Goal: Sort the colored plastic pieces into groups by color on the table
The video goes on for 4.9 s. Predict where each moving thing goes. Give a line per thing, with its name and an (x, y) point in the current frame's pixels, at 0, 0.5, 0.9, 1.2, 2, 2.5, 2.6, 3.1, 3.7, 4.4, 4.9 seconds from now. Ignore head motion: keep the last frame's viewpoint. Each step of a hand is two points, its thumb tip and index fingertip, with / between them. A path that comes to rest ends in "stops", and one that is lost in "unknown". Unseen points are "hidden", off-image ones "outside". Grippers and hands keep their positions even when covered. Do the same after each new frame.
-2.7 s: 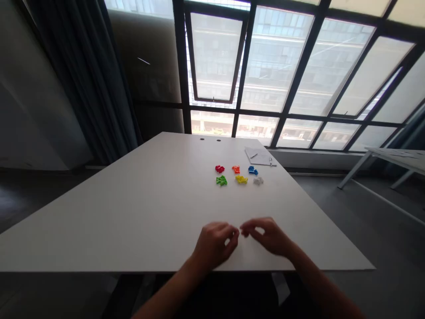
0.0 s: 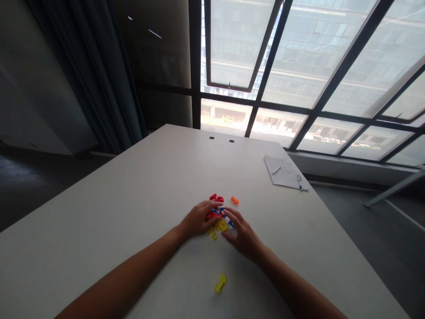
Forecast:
green plastic pieces: hidden (199, 219) (203, 221) (198, 210) hidden hidden hidden hidden hidden (145, 218) (145, 218)
left hand: (220, 218)/(223, 205) (238, 283)/(239, 232) (243, 248)/(250, 228) (238, 229)/(234, 212) (200, 219)/(203, 203) (210, 222)/(214, 207) (204, 216)/(205, 205) (189, 196)/(189, 186) (187, 228)/(188, 216) (195, 219)/(198, 212) (220, 249)/(224, 245)
right hand: (224, 233)/(224, 211) (229, 203)/(224, 190) (248, 208)/(243, 197) (250, 206)/(247, 199) (243, 212)/(241, 203) (242, 213)/(240, 204) (242, 213)/(240, 205) (242, 215)/(238, 208) (242, 216)/(239, 209) (243, 215)/(239, 212) (253, 243)/(247, 241)

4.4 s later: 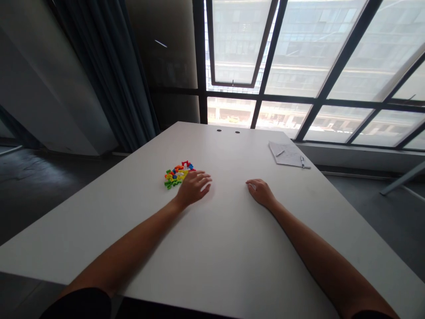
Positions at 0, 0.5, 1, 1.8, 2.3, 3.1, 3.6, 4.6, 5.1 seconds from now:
left hand: (209, 185)/(211, 182) (230, 205)/(233, 204) (233, 219)/(233, 195) (230, 213)/(231, 194) (231, 213)/(230, 194) (231, 213)/(230, 193) (231, 213)/(230, 193) (230, 213)/(231, 195) (194, 163)/(187, 156)
right hand: (249, 185)/(246, 185) (257, 201)/(252, 202) (238, 219)/(241, 194) (239, 217)/(241, 194) (239, 216)/(241, 194) (239, 215)/(241, 194) (239, 215)/(241, 194) (242, 210)/(242, 193) (254, 197)/(250, 189)

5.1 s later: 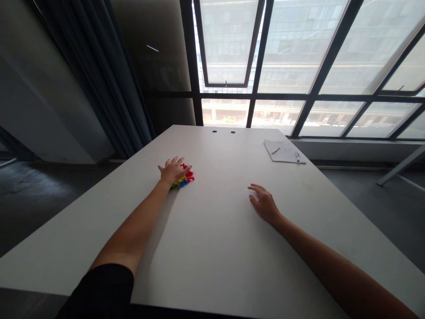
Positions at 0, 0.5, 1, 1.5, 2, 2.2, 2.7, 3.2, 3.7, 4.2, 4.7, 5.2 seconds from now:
green plastic pieces: (171, 187) (171, 187) (171, 187) (171, 187) (194, 195) (204, 198) (228, 206) (225, 207) (226, 205) (235, 203) stops
blue square plastic piece: hidden hidden (220, 212) (238, 237) stops
angular orange plastic piece: hidden hidden hidden (216, 206) (216, 206) (221, 211) (227, 221) stops
left hand: (191, 165)/(184, 158) (194, 175)/(191, 168) (232, 198)/(233, 190) (234, 199)/(239, 186) (200, 196)/(203, 187) (223, 202)/(227, 193) (227, 191)/(232, 183) (217, 219)/(218, 207) (222, 210)/(224, 200) (234, 208)/(232, 203) (224, 197)/(232, 189) (227, 202)/(230, 194)
right hand: (251, 195)/(247, 187) (251, 195)/(246, 189) (251, 192)/(247, 187) (255, 187)/(249, 185) (252, 188)/(247, 187) (249, 195)/(243, 191) (248, 203)/(238, 194) (245, 201)/(240, 204) (248, 198)/(243, 200) (245, 196)/(241, 195) (238, 206)/(232, 201) (239, 199)/(235, 199)

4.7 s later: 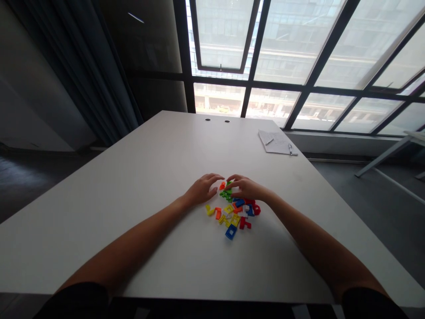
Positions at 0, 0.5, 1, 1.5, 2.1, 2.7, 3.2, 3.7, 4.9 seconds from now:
green plastic pieces: (227, 191) (228, 193) (228, 191) (244, 176) (219, 175) stops
small red plastic piece: hidden hidden hidden (247, 198) (247, 198) (247, 198) (247, 198) (250, 186) (217, 152)
left hand: (216, 188)/(224, 180) (219, 193)/(223, 185) (215, 189)/(219, 184) (215, 188)/(221, 182) (214, 181)/(214, 180) (212, 181)/(214, 179) (212, 183)/(215, 183) (212, 182)/(214, 181) (213, 186)/(218, 186)
right hand: (230, 197)/(224, 192) (231, 190)/(227, 190) (227, 194)/(223, 190) (243, 180)/(240, 173) (216, 182)/(214, 173) (230, 173)/(227, 170) (257, 195)/(251, 190) (254, 188)/(250, 186) (235, 165)/(230, 163)

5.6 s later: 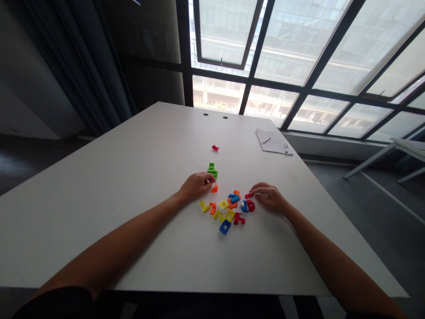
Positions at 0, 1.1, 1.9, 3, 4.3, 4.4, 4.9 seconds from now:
red plastic piece: (250, 196) (218, 151) stops
rounded red plastic piece: (251, 206) (251, 206) (250, 205) (218, 150) stops
angular red plastic piece: (239, 219) (239, 219) (239, 219) (239, 219) (240, 218) (243, 205) (224, 161)
right hand: (254, 195)/(249, 196) (221, 153)/(217, 150) (253, 208)/(248, 200) (215, 153)/(220, 148) (241, 222)/(242, 221) (245, 210)/(245, 208) (224, 161)/(225, 161)

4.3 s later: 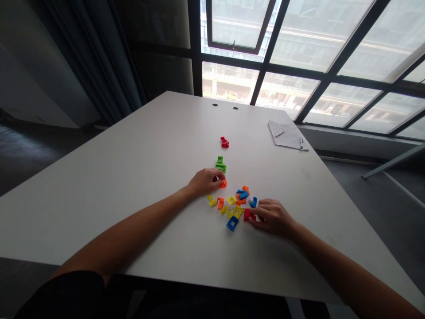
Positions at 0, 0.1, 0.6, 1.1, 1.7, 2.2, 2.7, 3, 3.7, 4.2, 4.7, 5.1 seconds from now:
angular red plastic piece: (248, 215) (253, 202) (233, 155) (223, 148) stops
small orange plastic piece: (224, 183) (224, 183) (224, 183) (224, 183) (224, 183) (224, 184) (237, 165) (248, 152) (244, 141) stops
orange plastic piece: (246, 189) (246, 189) (246, 189) (246, 189) (246, 189) (246, 189) (246, 189) (246, 189) (246, 189) (246, 189) (246, 183) (249, 175)
right hand: (249, 219)/(251, 218) (255, 207)/(254, 205) (233, 155)/(234, 154) (225, 151)/(228, 152) (229, 180)/(226, 177) (226, 187)/(223, 183) (241, 166)/(239, 164) (251, 153)/(249, 152) (247, 147)/(245, 142) (251, 177)/(245, 179) (249, 183)/(245, 181) (250, 178)/(251, 173)

